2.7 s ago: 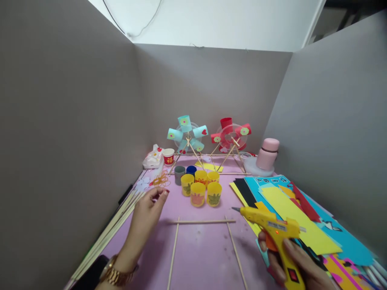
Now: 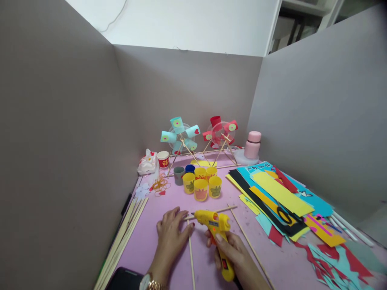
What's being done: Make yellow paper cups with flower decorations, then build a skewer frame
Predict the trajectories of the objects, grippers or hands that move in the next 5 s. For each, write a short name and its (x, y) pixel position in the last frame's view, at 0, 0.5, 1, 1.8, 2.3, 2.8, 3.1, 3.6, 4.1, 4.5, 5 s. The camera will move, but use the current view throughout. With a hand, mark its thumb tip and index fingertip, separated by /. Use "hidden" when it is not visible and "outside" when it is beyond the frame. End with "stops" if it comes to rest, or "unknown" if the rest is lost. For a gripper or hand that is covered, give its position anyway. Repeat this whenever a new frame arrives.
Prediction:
yellow hot glue gun: (216, 226) (215, 228) (211, 229) (208, 232) (204, 227) (204, 226) (202, 225) (207, 223) (218, 225) stops
left hand: (188, 224)/(188, 214) (178, 221)/(181, 220) (178, 220)/(181, 219) (179, 221)/(182, 219) (178, 221)/(182, 218) (179, 222)/(182, 219) (178, 222)/(182, 218) (178, 222)/(182, 220) (182, 237)/(182, 249) (187, 248)/(188, 254) (188, 249)/(189, 255)
right hand: (216, 233)/(209, 245) (214, 233)/(206, 243) (210, 235)/(204, 247) (210, 238)/(200, 238) (206, 230)/(195, 233) (206, 229)/(195, 232) (205, 227)/(194, 229) (209, 225)/(198, 227) (221, 228)/(207, 228) (223, 231)/(211, 234) (224, 233)/(212, 234)

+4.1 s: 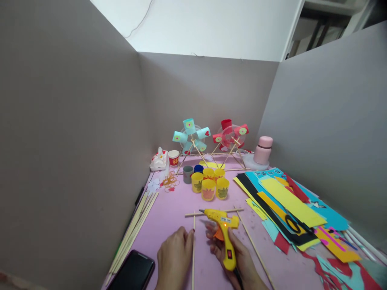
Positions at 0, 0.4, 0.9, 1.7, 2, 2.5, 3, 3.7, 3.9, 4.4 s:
yellow hot glue gun: (224, 223) (226, 226) (226, 225) (216, 217) (214, 215) (214, 215) (215, 217) (223, 207) (216, 211) (280, 192)
left hand: (189, 230)/(188, 241) (193, 241)/(193, 246) (194, 242)/(195, 248) (194, 242)/(196, 248) (195, 243)/(197, 249) (193, 242)/(196, 246) (193, 242)/(196, 247) (186, 212)/(186, 212) (192, 223)/(187, 210) (198, 246)/(192, 260)
right hand: (227, 226)/(214, 224) (229, 228)/(217, 230) (229, 230)/(218, 230) (218, 220)/(210, 222) (218, 217)/(209, 218) (217, 217)/(209, 218) (216, 219)/(209, 219) (221, 213)/(213, 217) (214, 218)/(207, 222) (282, 195)/(264, 194)

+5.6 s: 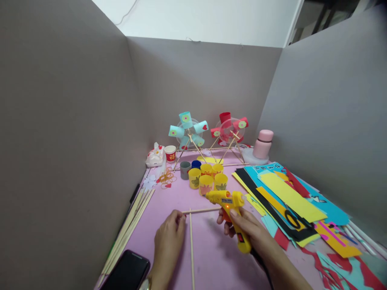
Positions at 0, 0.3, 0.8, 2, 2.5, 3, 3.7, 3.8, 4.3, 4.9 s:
yellow hot glue gun: (229, 205) (216, 212) (210, 217) (210, 215) (208, 218) stops
left hand: (182, 218)/(184, 221) (180, 213)/(182, 209) (180, 212)/(183, 212) stops
right hand: (229, 209)/(220, 215) (214, 216)/(209, 224) (207, 221)/(204, 232) (206, 221)/(203, 230) (204, 224)/(205, 235) (205, 226)/(207, 237) (205, 226)/(212, 239) stops

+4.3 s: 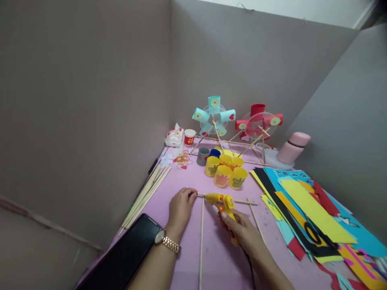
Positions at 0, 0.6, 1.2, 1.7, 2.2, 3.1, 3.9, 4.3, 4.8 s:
yellow hot glue gun: (223, 205) (223, 204) (223, 205) (223, 205) (244, 198) (312, 191) (317, 191) (327, 190) (329, 191)
right hand: (221, 211)/(225, 226) (220, 213)/(221, 224) (220, 213)/(221, 224) (221, 213)/(223, 226) (244, 202)/(234, 205) (319, 193)/(295, 183) (323, 193)/(298, 183) (328, 195)/(307, 183) (332, 196)/(307, 186)

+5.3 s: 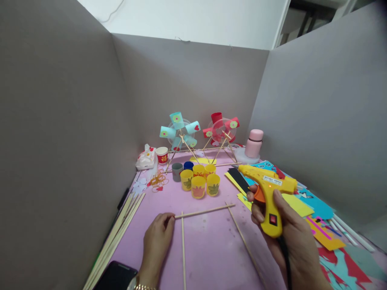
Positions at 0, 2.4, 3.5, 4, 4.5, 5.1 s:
yellow hot glue gun: (270, 187) (302, 254) hidden hidden (300, 260) (314, 249)
wooden skewer: hidden hidden hidden hidden (171, 224) outside
right hand: (271, 189)/(254, 186) (292, 262)/(283, 257) unknown

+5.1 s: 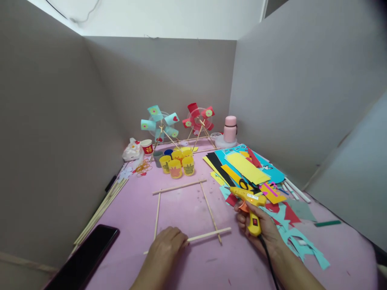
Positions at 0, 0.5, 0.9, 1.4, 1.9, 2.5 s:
wooden skewer: (189, 240) (189, 241) (189, 237) (190, 237) (184, 245) (186, 249)
left hand: (189, 239)/(187, 247) (187, 242)/(186, 245) (129, 253)/(135, 247) (182, 243)/(188, 240) (180, 247)/(183, 246) (180, 252)/(184, 243)

